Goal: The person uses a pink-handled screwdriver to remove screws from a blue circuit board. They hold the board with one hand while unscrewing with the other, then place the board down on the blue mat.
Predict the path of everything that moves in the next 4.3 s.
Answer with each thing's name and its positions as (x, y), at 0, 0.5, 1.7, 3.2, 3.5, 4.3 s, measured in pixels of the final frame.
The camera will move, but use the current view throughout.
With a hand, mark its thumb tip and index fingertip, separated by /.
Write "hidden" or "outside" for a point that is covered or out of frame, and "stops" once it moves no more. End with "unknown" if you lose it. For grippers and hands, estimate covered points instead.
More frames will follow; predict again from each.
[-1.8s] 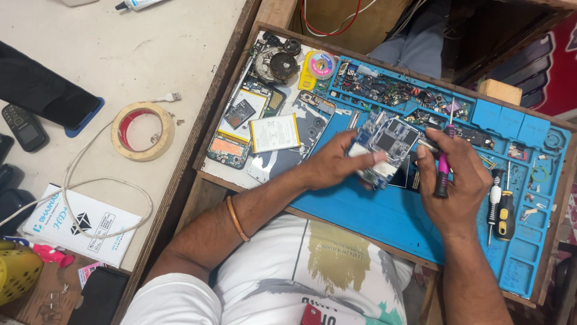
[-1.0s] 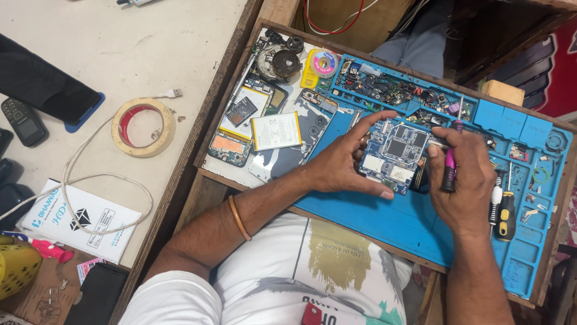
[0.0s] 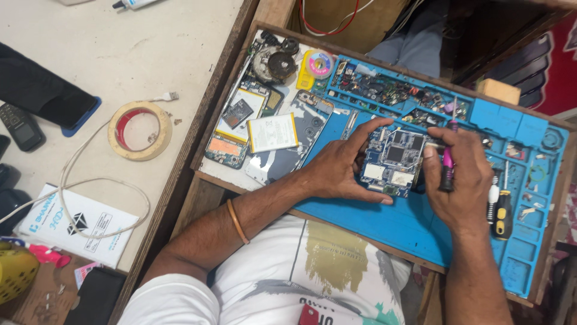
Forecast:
blue circuit board: (393, 160) (394, 162) (373, 161) (372, 156) stops
pink-handled screwdriver: (448, 157) (448, 157) (417, 163) (419, 164) (415, 170) (424, 178)
left hand: (386, 203)/(389, 119) (387, 203)/(390, 119) (359, 197)/(373, 120) (361, 193)/(373, 118) (363, 192)/(371, 118) (360, 188)/(375, 118)
right hand: (428, 148)/(434, 132) (427, 149)/(435, 130) (401, 158)/(406, 137) (399, 157)/(411, 134) (395, 163)/(401, 143) (405, 168)/(403, 157)

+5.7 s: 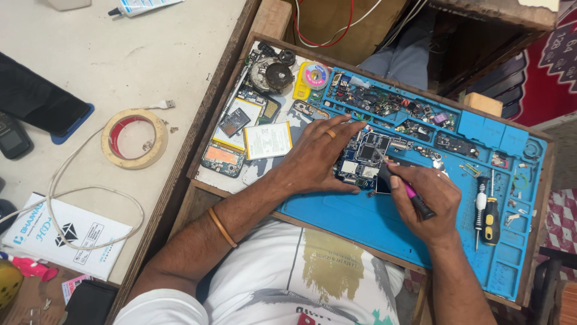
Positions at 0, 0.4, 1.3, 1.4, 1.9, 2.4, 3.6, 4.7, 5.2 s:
pink-handled screwdriver: (408, 190) (431, 170) (438, 173) stops
left hand: (356, 194)/(360, 122) (361, 206)/(365, 124) (356, 213)/(366, 127) (356, 214)/(366, 128) (358, 212)/(368, 128) stops
right hand: (394, 176)/(393, 168) (411, 163)/(423, 147) (419, 163)/(430, 149) stops

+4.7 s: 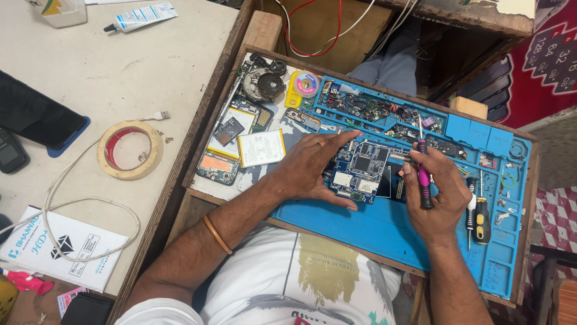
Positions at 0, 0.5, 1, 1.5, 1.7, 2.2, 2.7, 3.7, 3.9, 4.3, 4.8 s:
blue circuit board: (360, 170) (360, 170) (360, 170) (358, 161) (357, 161) (356, 158) (354, 158) (350, 152) stops
pink-handled screwdriver: (424, 174) (425, 175) (428, 174) (434, 191) (431, 191) (434, 184) (427, 187) (414, 196) (400, 201) (394, 200) (406, 197)
left hand: (349, 214)/(355, 132) (350, 213)/(355, 130) (351, 213)/(355, 131) (351, 196)/(352, 126) (352, 195)/(353, 127) (353, 195)/(350, 125) (352, 195)/(347, 122) (353, 189)/(340, 116) (352, 189)/(341, 117) (350, 188)/(345, 120) (352, 189)/(341, 115)
right hand: (406, 165)/(415, 152) (407, 164)/(415, 151) (408, 165)/(418, 152) (420, 178)/(418, 169) (416, 177)/(414, 169) (425, 170)/(421, 164) (413, 171)/(413, 163) (398, 187)/(393, 178) (383, 197)/(375, 189) (377, 198)/(368, 190) (386, 191)/(378, 186)

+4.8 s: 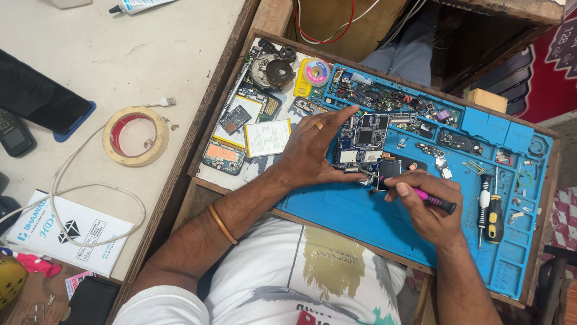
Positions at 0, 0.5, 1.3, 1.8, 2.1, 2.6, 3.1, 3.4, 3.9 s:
blue circuit board: (362, 144) (365, 151) (368, 159) (369, 161) (366, 154) stops
pink-handled screwdriver: (418, 193) (414, 189) (406, 190) (398, 190) (390, 194) (417, 185) (457, 180) (462, 178) (481, 167)
left hand: (362, 183)/(354, 106) (363, 191)/(360, 112) (359, 201)/(365, 121) (359, 202)/(368, 125) (362, 196)/(363, 116) (361, 194)/(360, 114) (364, 185)/(365, 117) stops
right hand: (398, 186)/(389, 181) (398, 186)/(393, 169) (390, 186)/(390, 168) (382, 188)/(384, 168) (374, 192)/(375, 175) (403, 177)/(405, 162) (447, 170)/(436, 162) (452, 167)/(437, 160) (477, 152)/(459, 153)

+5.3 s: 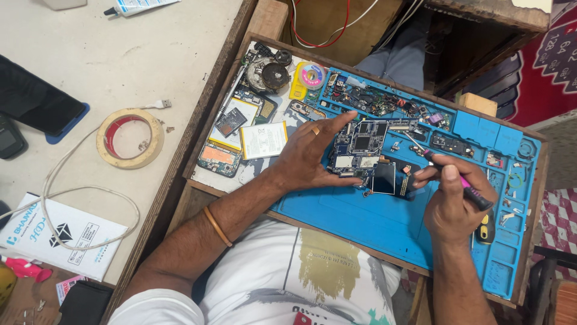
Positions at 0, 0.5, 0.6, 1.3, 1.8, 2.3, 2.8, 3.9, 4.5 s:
blue circuit board: (359, 149) (360, 148) (361, 149) (359, 150) (364, 160) (364, 164) (359, 154) (360, 149) (364, 158)
pink-handled screwdriver: (457, 178) (415, 192) (413, 192) (412, 193) (404, 191) (398, 190) (411, 191) (400, 191) (406, 181)
left hand: (357, 187)/(352, 113) (358, 185)/(352, 112) (358, 188)/(352, 113) (358, 189)/(354, 114) (358, 199)/(361, 122) (356, 203)/(363, 125) (357, 194)/(356, 113) (356, 195)/(352, 107) (357, 201)/(359, 117)
right hand: (450, 168)/(437, 161) (399, 187)/(391, 178) (396, 188)/(387, 177) (395, 187)/(386, 179) (389, 189)/(390, 167) (385, 187)/(386, 166) (396, 184)/(395, 168) (382, 185)/(386, 174) (382, 183)/(386, 170)

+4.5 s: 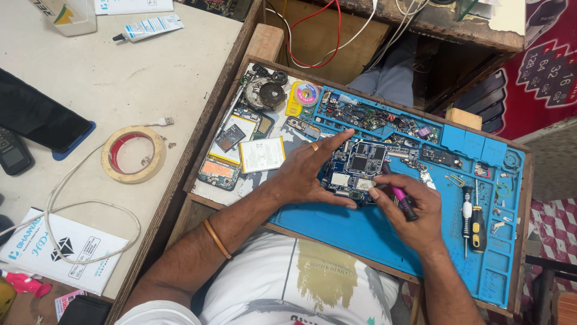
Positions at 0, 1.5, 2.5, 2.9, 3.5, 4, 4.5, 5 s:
blue circuit board: (356, 170) (367, 170) (372, 171) (372, 172) (368, 170) stops
pink-handled screwdriver: (398, 191) (407, 189) (416, 187) (415, 187) (426, 182) (420, 195) (397, 199) (392, 202)
left hand: (351, 211)/(349, 131) (347, 212)/(349, 135) (348, 205)/(351, 140) (348, 205)/(350, 144) (347, 202)/(346, 142) (348, 199)/(344, 147) (348, 202)/(348, 151) (349, 199)/(346, 146)
right hand: (374, 194)/(378, 181) (387, 188)/(388, 176) (394, 183)/(397, 174) (395, 185)/(397, 175) (411, 175)/(411, 166) (424, 193)/(409, 175) (385, 194)/(385, 176) (378, 197)/(379, 180)

